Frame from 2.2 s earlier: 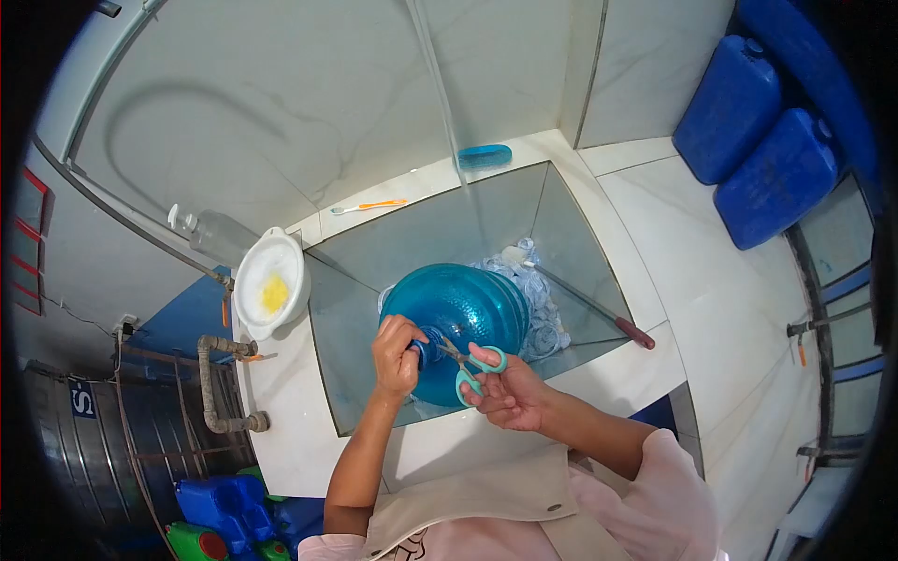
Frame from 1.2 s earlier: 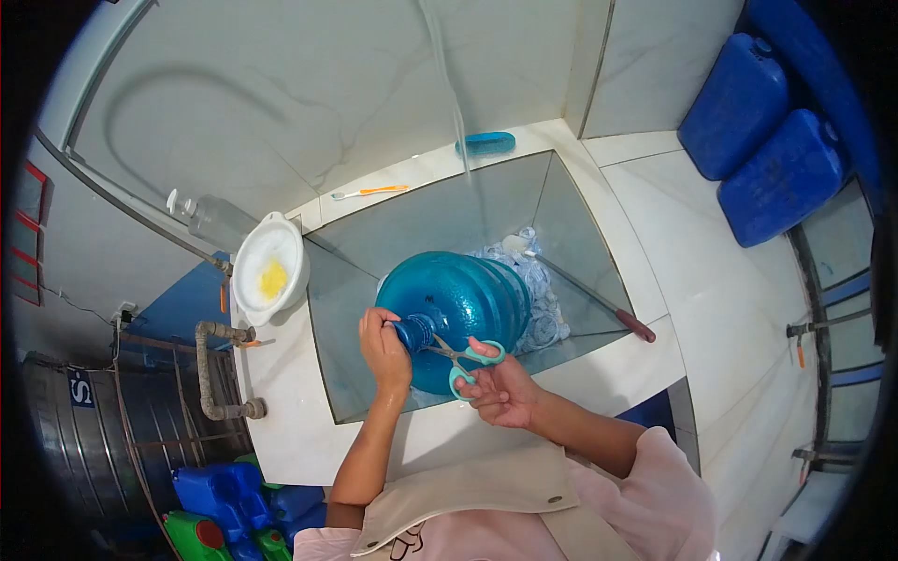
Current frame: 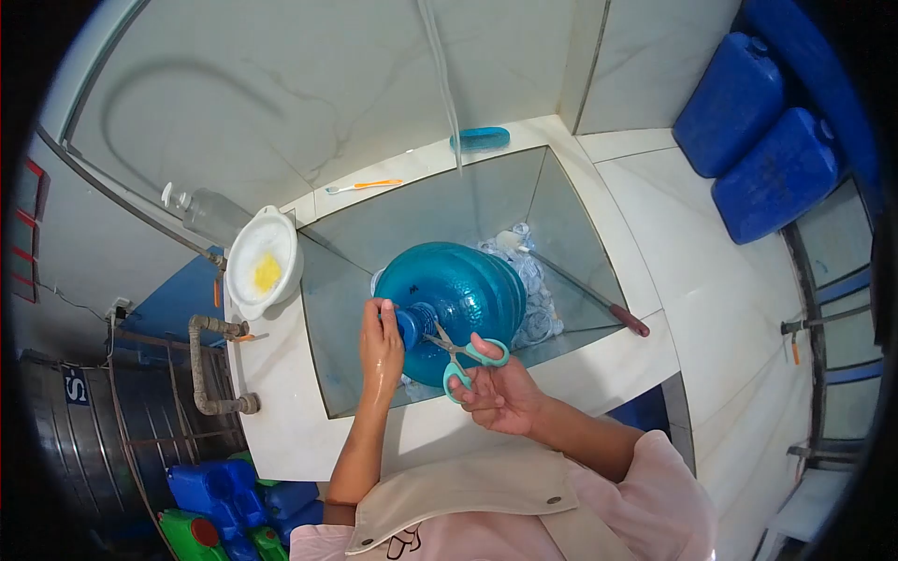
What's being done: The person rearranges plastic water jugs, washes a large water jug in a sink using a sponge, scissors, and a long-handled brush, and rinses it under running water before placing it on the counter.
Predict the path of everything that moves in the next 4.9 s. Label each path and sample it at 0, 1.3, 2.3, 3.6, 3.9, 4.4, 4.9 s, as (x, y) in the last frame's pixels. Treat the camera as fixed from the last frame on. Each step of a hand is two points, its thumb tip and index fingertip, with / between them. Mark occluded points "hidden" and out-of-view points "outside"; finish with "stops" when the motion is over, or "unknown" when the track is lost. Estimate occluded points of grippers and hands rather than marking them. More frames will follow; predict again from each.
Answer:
large translucent blue water jug: (450, 302) (457, 302) (454, 304) (451, 309) (447, 320) (428, 319) (419, 315)
teal-handled scissors: (459, 352) (476, 353) (448, 362) (448, 314) (421, 293) (406, 196) (356, 269)
round blue jug cap: (406, 328) (418, 331) (409, 324) (411, 323) (405, 325) (359, 321) (354, 299)
blue plastic seal scrap: hidden hidden hidden (428, 323) (430, 326) (388, 204) hidden
left hand: (387, 302)/(394, 314) (401, 306)/(409, 323) (416, 310)/(404, 324) (423, 309)/(411, 322) (421, 318)/(410, 309) (363, 314)/(354, 308) (335, 267)/(350, 271)
right hand: (481, 334)/(458, 383) (496, 334)/(467, 384) (452, 344)/(438, 388) (444, 321)/(449, 306) (435, 306)/(441, 289) (422, 193)/(426, 182) (385, 273)/(391, 257)

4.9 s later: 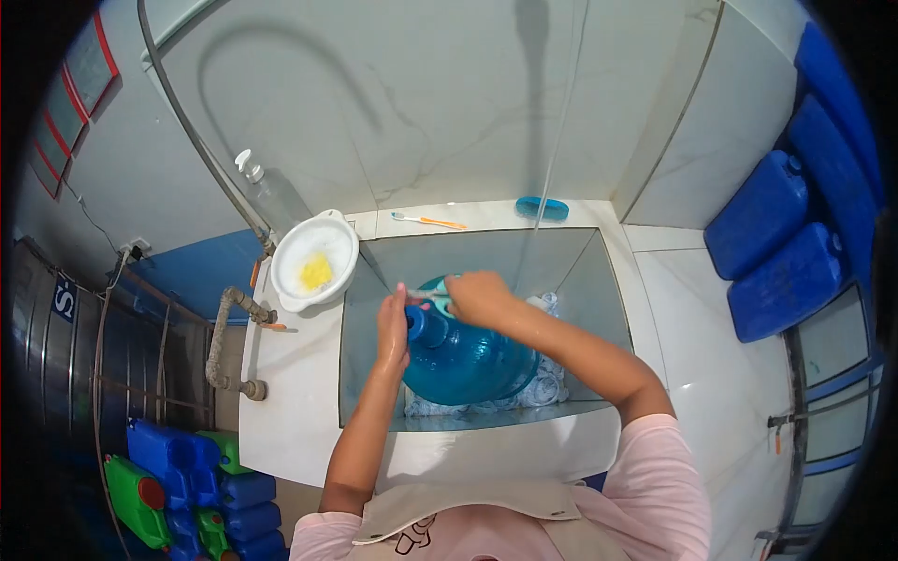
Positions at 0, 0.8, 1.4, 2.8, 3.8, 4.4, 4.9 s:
large translucent blue water jug: (469, 351) (474, 376) (474, 374) (425, 356) (435, 341) (467, 323) (466, 328)
teal-handled scissors: (434, 295) (481, 347) (474, 350) (471, 214) stops
round blue jug cap: (414, 321) (463, 361) (458, 365) (337, 337) (319, 348) stops
yellow and green sponge: (316, 272) (316, 272) (316, 272) (309, 276) (380, 263) (421, 247) (362, 240)
left hand: (404, 287)/(414, 295) (457, 320)/(470, 339) (452, 325)/(466, 343) (324, 336)/(330, 334) (357, 333)/(346, 333) (408, 269)/(416, 256) (411, 270)/(423, 264)
right hand: (450, 305)/(458, 293) (506, 366)/(510, 363) (498, 371)/(499, 367) (301, 288)/(293, 267) (361, 245)/(346, 246) (412, 250)/(405, 261) (344, 246)/(341, 237)

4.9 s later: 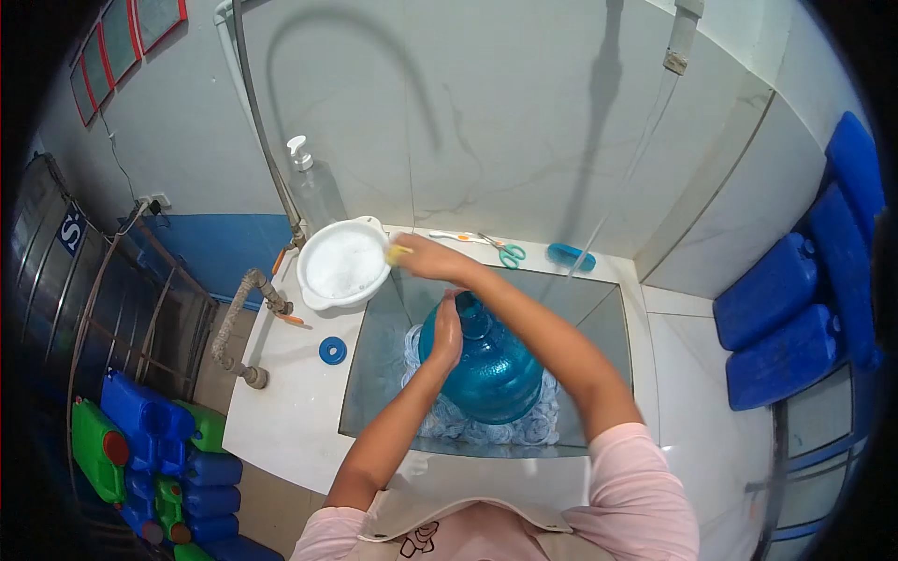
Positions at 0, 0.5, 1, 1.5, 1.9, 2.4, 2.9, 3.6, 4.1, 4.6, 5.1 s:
large translucent blue water jug: (485, 359) (516, 357) (534, 359) (535, 357) (532, 354) (537, 351) (540, 351) (537, 350) (536, 349) (502, 357) (454, 387)
yellow and green sponge: (397, 254) (343, 262) stops
long metal brush with red grip: hidden (603, 407) (603, 407) (603, 407) (603, 407) (603, 407) (603, 407) (603, 407) (603, 407) (603, 407) (625, 395)
left hand: (445, 294)/(455, 289) (518, 299)/(524, 288) (557, 296)/(565, 296) (555, 286)/(561, 280) (547, 281)/(556, 276) (556, 273)/(562, 279) (575, 303)/(559, 271) (571, 309)/(551, 274) (571, 310)/(547, 272) (516, 310)/(500, 280) (461, 365)/(441, 335)
right hand: (391, 257)/(386, 247) (567, 261)/(557, 269) (571, 261)/(565, 263) (574, 262)/(567, 265) (575, 264)/(566, 266) (584, 251)/(576, 262) (582, 252)/(576, 263) (575, 261)/(570, 271) (578, 260)/(570, 266) (589, 342)/(592, 344) (602, 389)/(603, 384)

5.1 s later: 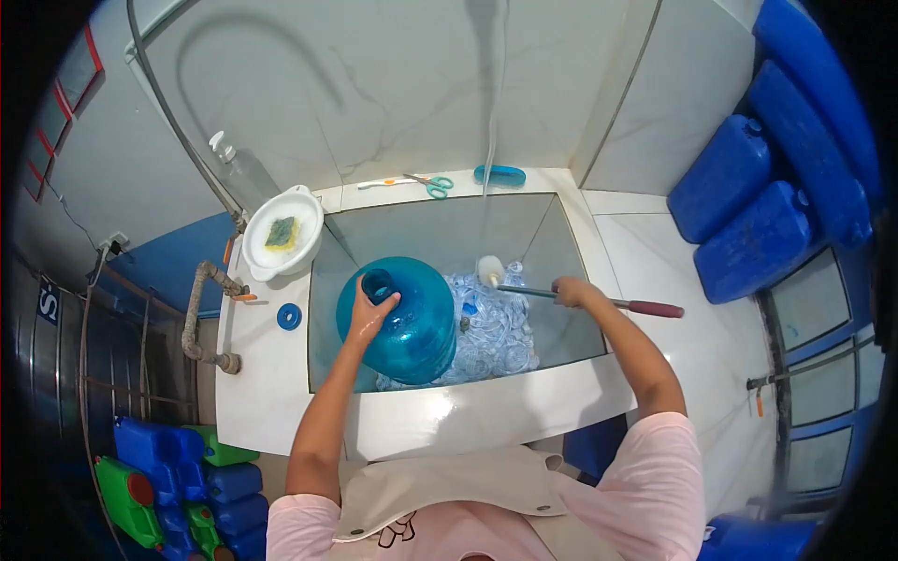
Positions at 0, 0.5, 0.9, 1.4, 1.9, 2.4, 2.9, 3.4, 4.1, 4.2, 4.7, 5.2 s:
large translucent blue water jug: (400, 320) (402, 324) (406, 326) (403, 325) (388, 337) (368, 319) (381, 320) (396, 328) (422, 308) (426, 306) (424, 311) (434, 317)
long metal brush with red grip: (578, 296) (541, 308) (578, 325) (542, 309) (487, 235) (357, 225) (403, 231) (392, 229) (400, 255) (465, 282) (459, 313) (502, 337)
left hand: (399, 296)/(377, 273) (393, 285)/(380, 269) (397, 287)/(382, 268) (364, 272)/(380, 262) (404, 245)/(405, 256) (421, 266)/(392, 273) (421, 267)/(401, 279) (424, 305)/(404, 270) (494, 330)/(499, 300) (497, 332)/(502, 302) (494, 337)/(499, 312) (507, 345)/(510, 323)
right hand: (560, 298)/(561, 294) (524, 302)/(532, 307) (558, 310)/(562, 304) (574, 300)/(559, 278) (493, 228)/(466, 223) (503, 241)/(480, 239) (493, 250)/(473, 237) (416, 274)/(417, 269) (515, 277)/(549, 266) (517, 320)/(539, 303) (524, 335)/(524, 322) (536, 353)/(532, 349)

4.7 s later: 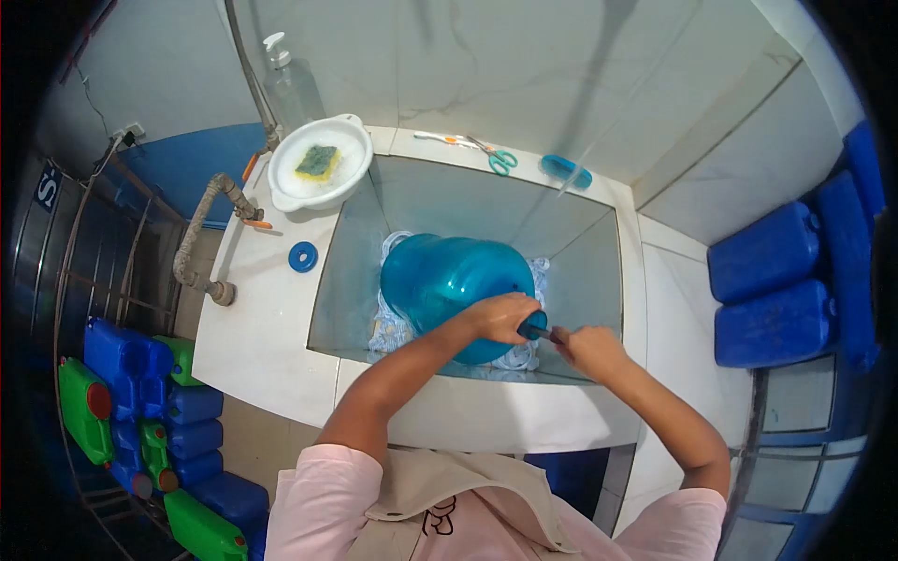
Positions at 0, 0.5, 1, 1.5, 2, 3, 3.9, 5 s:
long metal brush with red grip: (543, 332) (552, 349) (544, 348) (542, 353) (551, 323) (557, 325) (559, 323) (548, 290)
left hand: (525, 341)/(536, 315) (532, 351)/(541, 329) (526, 356)/(537, 331) (525, 355)/(536, 331) (534, 342)/(543, 315) (540, 325)/(549, 295) (546, 319)/(553, 289) (536, 306)/(546, 273)
right hand: (560, 350)/(563, 337) (563, 370)/(557, 364) (554, 367)/(557, 358) (545, 365)/(546, 353) (568, 339)/(572, 326) (582, 330)/(591, 355) (619, 337)/(631, 367) (564, 305)/(570, 308)

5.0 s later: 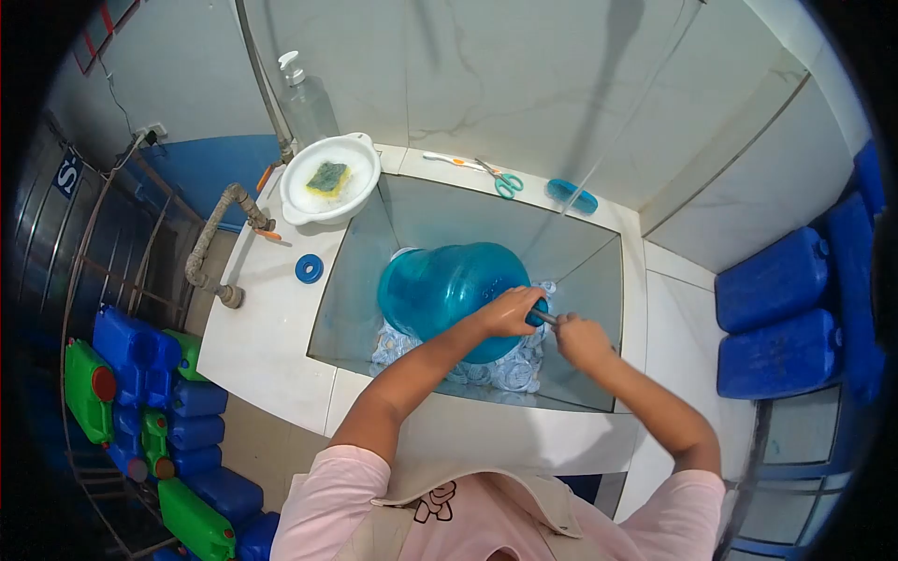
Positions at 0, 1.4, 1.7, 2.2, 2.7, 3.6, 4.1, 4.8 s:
long metal brush with red grip: (544, 316) (561, 346) (558, 345) (558, 344) (579, 347) (591, 355) (589, 343) (606, 315)
left hand: (531, 330)/(543, 298) (534, 351)/(554, 339) (534, 354)/(554, 329) (524, 354)/(544, 331) (532, 348)/(543, 334) (527, 345)/(538, 333) (532, 326)/(540, 314) (537, 312)/(540, 299)
right hand: (559, 331)/(565, 334) (634, 376)/(633, 367) (605, 362)/(624, 363) (600, 360)/(626, 364) (644, 375)/(665, 387) (647, 386)/(670, 390) (645, 367)/(666, 372) (677, 330)/(686, 328)

